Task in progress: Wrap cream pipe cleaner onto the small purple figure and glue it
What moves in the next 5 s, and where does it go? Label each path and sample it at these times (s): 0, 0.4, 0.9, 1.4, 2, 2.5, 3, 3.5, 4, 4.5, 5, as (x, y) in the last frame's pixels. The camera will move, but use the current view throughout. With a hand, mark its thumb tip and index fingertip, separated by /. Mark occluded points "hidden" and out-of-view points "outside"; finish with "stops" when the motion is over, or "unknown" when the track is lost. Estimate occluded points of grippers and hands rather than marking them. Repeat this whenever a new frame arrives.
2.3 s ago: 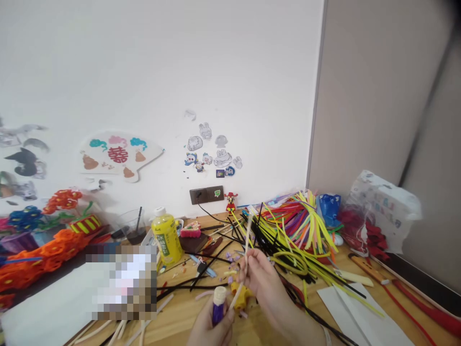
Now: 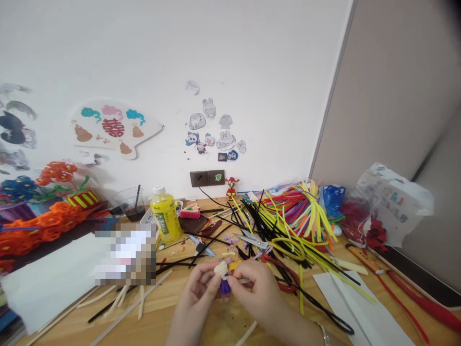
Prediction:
small purple figure with cream head: (223, 279) (224, 281) (226, 280) (226, 280) (228, 287) (232, 288) (230, 284) (228, 281) (228, 281) (233, 290) (227, 280)
cream pipe cleaner: (246, 334) (246, 336) (246, 337) (244, 340) (250, 328) (258, 318) (234, 284) (231, 277) (236, 276) (240, 274) (311, 315)
left hand: (223, 274)/(220, 269) (226, 277)/(221, 273) (229, 281)/(223, 267) (230, 283)/(223, 272) (230, 282)/(226, 278) (233, 290)/(230, 278) (232, 291)/(228, 272) (232, 283)/(226, 276) (233, 284)/(228, 274) (235, 291)/(232, 281) (225, 280)/(227, 275)
right hand: (231, 279)/(236, 295) (233, 276)/(239, 296) (237, 283)/(247, 298) (235, 279)/(242, 299) (231, 279)/(241, 292) (231, 278)/(234, 281) (236, 280)/(240, 288) (233, 275)/(239, 285) (232, 274)/(236, 279) (232, 280)/(234, 279) (225, 276)/(233, 288)

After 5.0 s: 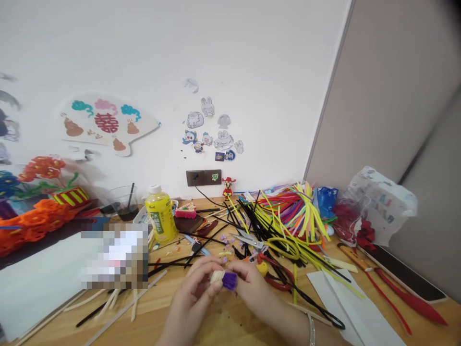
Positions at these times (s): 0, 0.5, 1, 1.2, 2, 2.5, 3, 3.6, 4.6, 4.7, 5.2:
small purple figure with cream head: (224, 279) (222, 275) (226, 279) (226, 279) (205, 263) (201, 259) (200, 261) (202, 253) (191, 265) stops
cream pipe cleaner: (306, 311) (299, 312) (255, 318) (257, 316) hidden hidden hidden hidden hidden hidden hidden
yellow hot glue gun: (256, 264) (256, 264) (245, 267) (242, 267) (233, 269) (249, 241) (249, 242) (242, 248) (239, 249) stops
left hand: (223, 279)/(224, 275) (221, 275)/(218, 267) (226, 279)/(225, 268) (225, 278)/(226, 266) (206, 256)/(204, 251) (209, 260)/(201, 252) (208, 263)/(205, 247) (205, 254)/(206, 262) (208, 256)/(208, 256) (206, 255)/(208, 259) (193, 251)/(194, 260)
right hand: (223, 275)/(230, 288) (217, 281)/(209, 288) (226, 267)/(223, 266) (226, 269)/(225, 266) (246, 272)/(239, 262) (245, 247)/(244, 241) (242, 244)/(242, 242) (238, 252)/(237, 249) (238, 251)/(235, 248) (236, 252)/(233, 249) (235, 251)/(232, 254)

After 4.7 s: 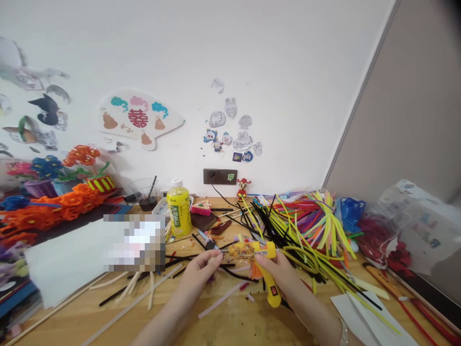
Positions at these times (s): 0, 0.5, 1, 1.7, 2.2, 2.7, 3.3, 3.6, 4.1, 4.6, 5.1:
small purple figure with cream head: (208, 262) (208, 260) (209, 258) hidden hidden hidden (207, 254) (208, 252) (214, 252) (218, 253) (205, 250)
left hand: (223, 254)/(223, 259) (210, 248)/(210, 257) (216, 257)/(217, 258) (214, 259)/(216, 262) (214, 259)/(217, 258) (213, 257)/(218, 260) (213, 264)/(212, 242) (214, 255)/(215, 250) (227, 257)/(219, 247) (229, 260)/(222, 264) (217, 250)/(211, 259)
right hand: (255, 255)/(249, 251) (254, 255)/(248, 257) (249, 263)/(246, 262) (247, 267)/(247, 269) (248, 266)/(249, 277) (247, 267)/(245, 267) (260, 246)/(257, 247) (258, 249)/(254, 250) (258, 254)/(256, 261) (257, 260)/(259, 275) (255, 270)/(257, 270)

